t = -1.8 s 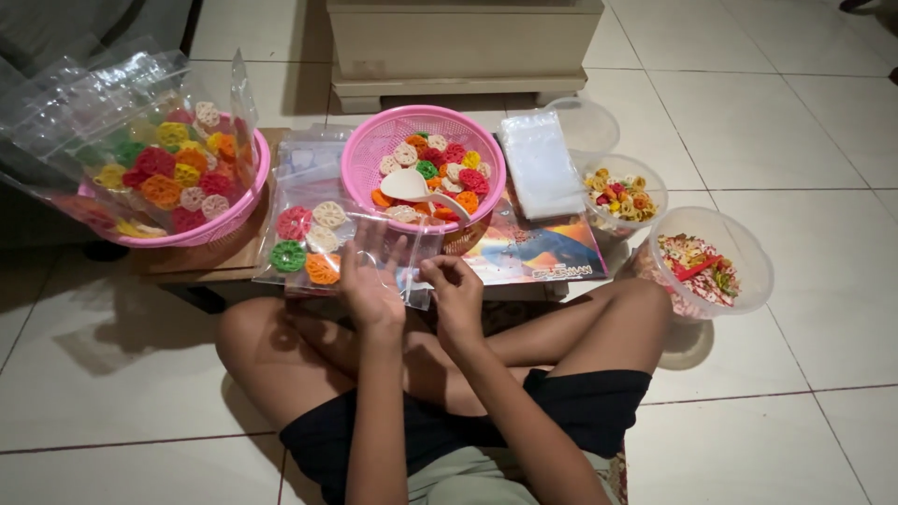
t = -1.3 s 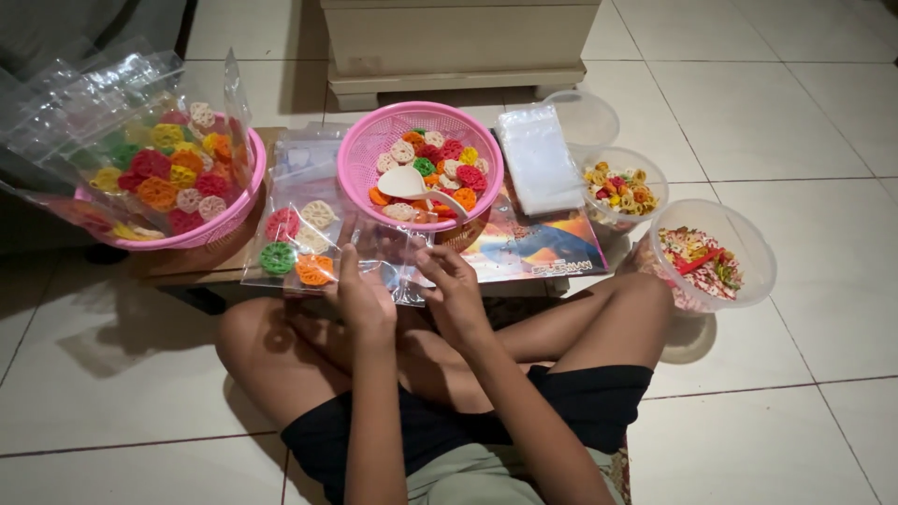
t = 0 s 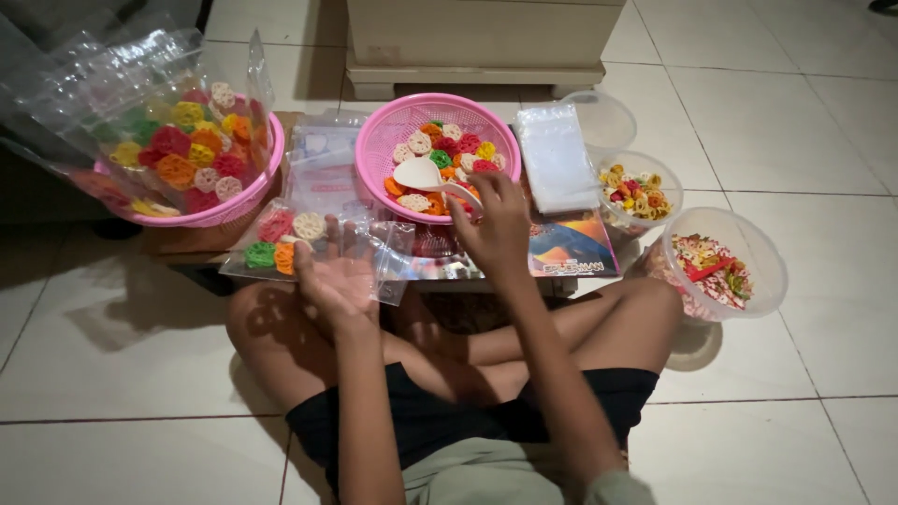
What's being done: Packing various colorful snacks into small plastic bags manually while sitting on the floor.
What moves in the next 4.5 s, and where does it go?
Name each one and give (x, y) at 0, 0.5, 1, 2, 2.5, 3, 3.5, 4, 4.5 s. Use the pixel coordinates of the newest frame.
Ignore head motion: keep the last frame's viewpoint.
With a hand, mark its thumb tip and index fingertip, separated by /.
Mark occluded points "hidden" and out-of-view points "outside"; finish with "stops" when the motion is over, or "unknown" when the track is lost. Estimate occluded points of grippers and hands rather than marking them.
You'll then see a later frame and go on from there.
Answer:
clear zip bag of colorful crackers: (314, 252) (309, 249) (311, 249) (311, 254) (311, 254) (323, 256) (275, 265) stops
white plastic spoon: (435, 180) (419, 172) (417, 153) (465, 257) (454, 261) (425, 283) (439, 167) (420, 158) (456, 201)
white round cracker: hidden hidden (398, 146) (413, 261) (353, 261) (329, 274) (289, 281) stops
white round cracker: hidden hidden hidden hidden hidden hidden (391, 162) (394, 148) (406, 190)
left hand: (293, 246)/(304, 237) (279, 245)/(290, 227) (281, 246)/(294, 220) (290, 253)/(277, 221) (270, 266)/(292, 206) (298, 275)/(316, 200) (252, 277)/(250, 217) (253, 272)/(252, 216) (247, 269)/(249, 221)
right hand: (446, 199)/(464, 179) (436, 169)/(446, 163) (440, 180)/(442, 173) (549, 285)/(535, 268) (514, 277)/(491, 268) (499, 309)/(479, 295) (456, 157)/(458, 156) (446, 166)/(449, 166) (513, 207)/(509, 198)

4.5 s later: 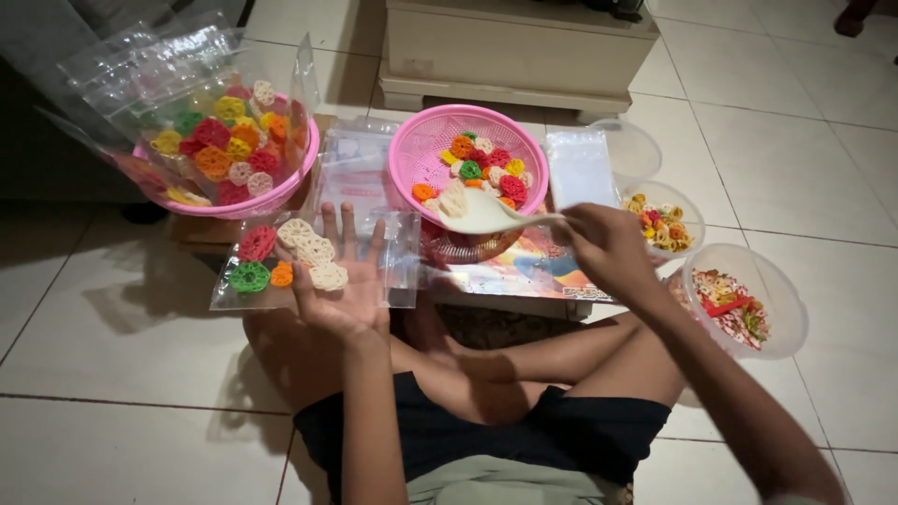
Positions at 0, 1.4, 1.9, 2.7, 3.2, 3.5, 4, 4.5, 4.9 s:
clear zip bag of colorful crackers: (317, 260) (315, 269) (315, 265) (306, 267) (330, 267) (347, 263) (330, 265) (311, 267) (304, 274)
white plastic spoon: (502, 217) (520, 206) (460, 174) (494, 207) (504, 265) (492, 270) (499, 260) (486, 176) (454, 198)
white round cracker: (328, 276) (327, 281) (326, 281) (316, 281) (349, 280) (366, 277) (349, 277) (325, 284) (323, 288)
white round cracker: (453, 202) (334, 249) (333, 247) (322, 246) (354, 246) (374, 243) (357, 243) (329, 247) (327, 252)
orange round cracker: (422, 192) (422, 192) (422, 192) (433, 200) (429, 266) (407, 264) (384, 261) (358, 264) (358, 268)
red round cracker: hidden hidden hidden hidden (439, 195) (439, 195) (439, 195) (439, 195) (412, 194)
left hand: (291, 267)/(292, 219) (290, 268)/(289, 230) (291, 266)/(292, 225) (280, 270)/(278, 228) (318, 268)/(307, 225) (337, 266)/(327, 227) (319, 266)/(317, 227) (293, 269)/(291, 229) (294, 273)/(291, 233)
right hand: (555, 228)/(551, 219) (579, 216)/(580, 208) (491, 189)/(483, 178) (540, 210)/(546, 215) (570, 274)/(569, 272) (523, 280)/(518, 272) (547, 262)/(545, 255) (510, 190)/(499, 184) (489, 204)/(485, 198)

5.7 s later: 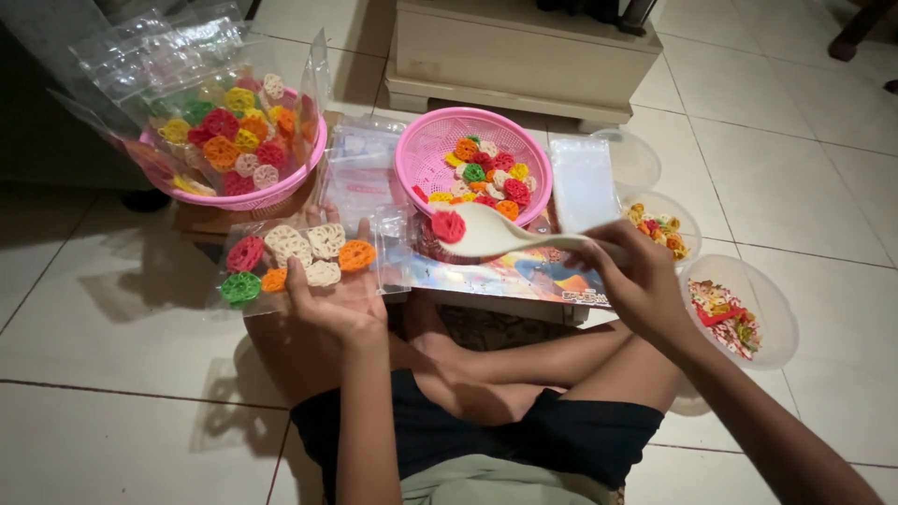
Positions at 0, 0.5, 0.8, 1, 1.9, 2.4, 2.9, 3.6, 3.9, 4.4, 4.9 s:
clear zip bag of colorful crackers: (309, 261) (351, 255) (352, 257) (357, 255) (365, 253) (348, 252) (354, 259) (498, 202) (525, 291) (513, 284) (500, 290)
white plastic spoon: (512, 237) (491, 250) (495, 261) (502, 252) (525, 261) (499, 187) (474, 180) stops
white round cracker: (323, 274) (372, 268) (370, 268) (376, 268) (381, 269) (364, 274) (372, 279) hidden hidden hidden hidden
white round cracker: (327, 240) (373, 238) (374, 237) (380, 237) (389, 233) (369, 230) (374, 235) hidden hidden hidden hidden
orange round cracker: (356, 255) (393, 253) (392, 252) (397, 251) (399, 250) (381, 250) (389, 254) (533, 178) (512, 254) (503, 241) (504, 248)
red round cracker: (448, 226) (439, 232) (456, 238) (461, 232) (439, 234) (428, 241) (431, 248) (584, 152) (519, 223) (497, 239) (491, 244)
left hand: (287, 259)/(288, 223) (345, 250)/(334, 226) (341, 248)/(334, 221) (348, 251)/(345, 222) (359, 255)/(351, 221) (346, 246)/(337, 231) (350, 237)/(335, 220) (396, 240)/(441, 212) (494, 283)/(504, 267) (503, 270)/(501, 259) (496, 257)/(483, 241)
right hand: (573, 243)/(567, 237) (524, 266)/(520, 260) (540, 269)/(528, 265) (546, 268)/(541, 264) (573, 276)/(568, 274) (521, 198)/(520, 190) (480, 227)/(477, 246) (593, 162)/(583, 168) (536, 199)/(532, 202) (532, 259)/(532, 224) (514, 276)/(518, 235)

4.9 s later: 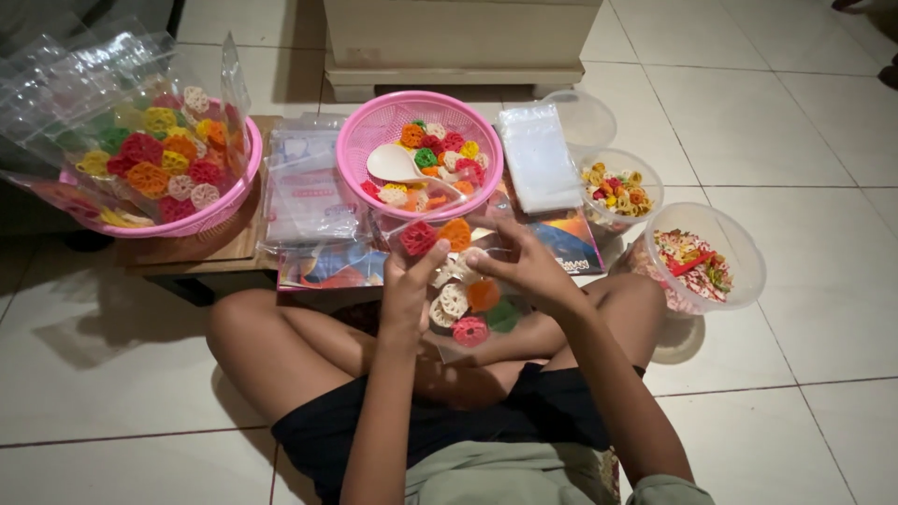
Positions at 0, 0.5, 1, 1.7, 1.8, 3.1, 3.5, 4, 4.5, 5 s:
clear zip bag of colorful crackers: (456, 278) (446, 272) (444, 279) (460, 234) (435, 204) (345, 259) (348, 258) (358, 255) (347, 259) (340, 261)
orange round cracker: (455, 234) (444, 234) (441, 249) (487, 199) (481, 196) (381, 268) (386, 275) (385, 271) (372, 275) (365, 278)
red round cracker: (418, 238) (412, 238) (404, 252) (459, 183) (469, 168) (389, 241) (396, 246) (400, 246) (385, 252) (379, 254)
left hand: (447, 245)/(433, 230) (400, 225)/(409, 223) (430, 243)/(421, 228) (367, 233)/(421, 215) (331, 254)/(380, 211) (266, 271)/(302, 229) (303, 271)/(304, 246) (310, 264)/(327, 231) (286, 249)/(308, 225) (275, 253)/(305, 232)
right hand: (467, 262)/(466, 220) (477, 290)/(480, 263) (475, 301)/(473, 294) (506, 206)/(512, 206) (485, 216)/(498, 217) (441, 263)/(444, 254) (444, 256)/(457, 229) (444, 255)/(454, 230) (433, 271)/(433, 236) (447, 199)/(456, 176)

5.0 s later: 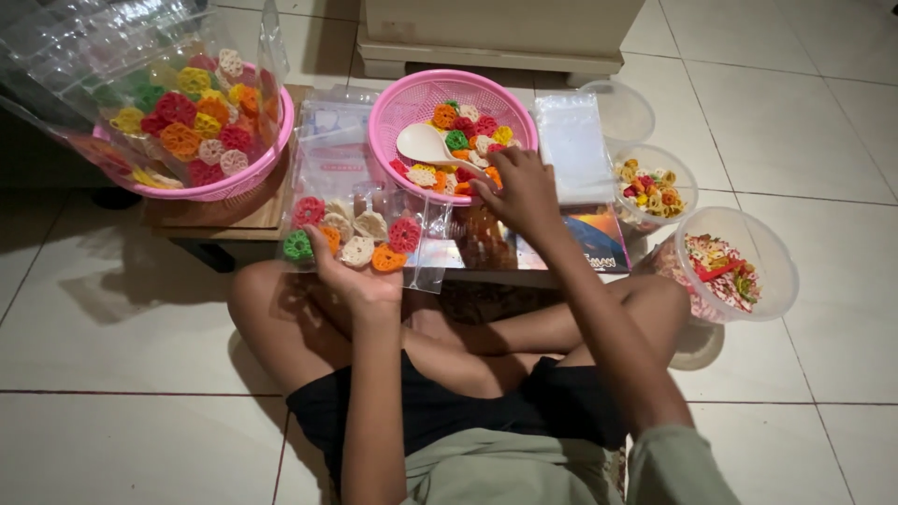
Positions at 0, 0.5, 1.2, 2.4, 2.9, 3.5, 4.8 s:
clear zip bag of colorful crackers: (365, 238) (344, 239) (347, 243) (348, 252) (355, 251) (354, 253) (363, 231)
white plastic spoon: (441, 151) (486, 122) (447, 146) (467, 223) (466, 221) (462, 225) (478, 217)
orange round cracker: (389, 257) (368, 259) (372, 261) (385, 263) (387, 263) (383, 263) (393, 245)
red round cracker: (404, 234) (382, 235) (387, 237) (392, 239) (398, 243) (395, 241) (399, 223)
green round cracker: (456, 140) (456, 140) (411, 146) (415, 226) (406, 226) (400, 226) (402, 199)
left hand: (301, 225)/(331, 206) (288, 231)/(309, 207) (287, 231)/(316, 214) (301, 248)/(314, 228) (318, 252)/(330, 235) (322, 255)/(324, 238) (374, 230)/(361, 221)
right hand: (475, 183)/(485, 160) (524, 106)/(516, 105) (497, 163)/(487, 145) (537, 232)/(520, 211) (522, 219)/(500, 201) (520, 226)/(493, 216) (545, 232)/(529, 222)

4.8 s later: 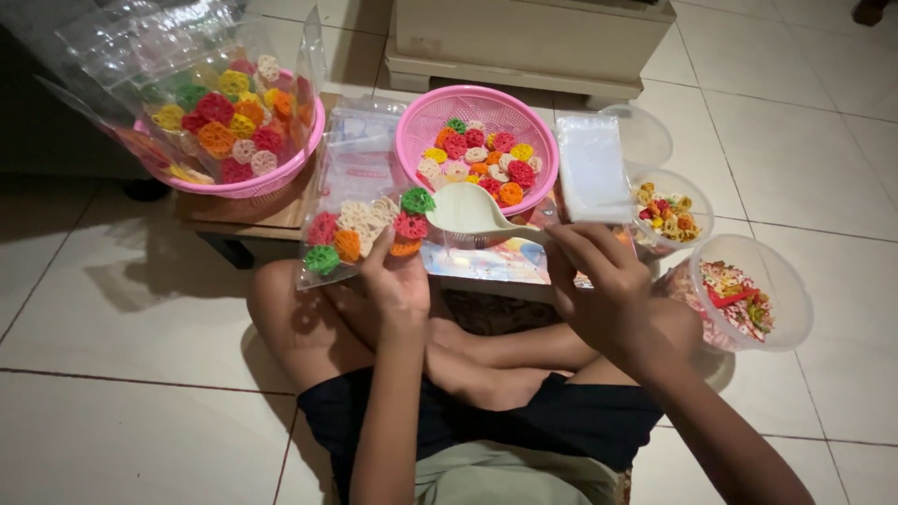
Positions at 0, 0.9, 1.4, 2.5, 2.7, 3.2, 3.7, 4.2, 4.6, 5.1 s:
clear zip bag of colorful crackers: (376, 231) (362, 237) (392, 233) (503, 264) (493, 264) (493, 273) (489, 271) (495, 255) (488, 253) (496, 256)
white plastic spoon: (494, 220) (477, 170) (489, 166) stops
orange round cracker: (404, 247) (389, 244) (422, 234) (528, 244) (512, 249) (512, 259) (507, 261) (512, 232) (503, 228) (512, 222)
red round cracker: (411, 226) (396, 222) (431, 221) (504, 227) (493, 225) (502, 228) (493, 236) (501, 202) (485, 204) (494, 201)
green round cracker: (417, 202) (387, 200) (421, 200) (477, 233) (467, 230) (460, 246) (456, 251) (469, 221) (459, 226) (470, 221)
left hand: (387, 231)/(375, 222) (373, 222)/(369, 216) (398, 223)/(397, 217) (508, 236)/(494, 226) (499, 234)/(481, 230) (490, 249)/(470, 227) (490, 234)/(480, 221) (505, 252)/(486, 235) (503, 260)/(492, 246) (502, 262)/(488, 249)
right hand: (557, 240)/(542, 230) (508, 194)/(506, 180) (458, 247)/(456, 245) (514, 258)/(516, 234) (509, 274)/(513, 254) (512, 288)/(520, 277) (512, 279)/(510, 271) (511, 288)/(521, 271) (508, 296)/(519, 256) (522, 275)/(525, 255)

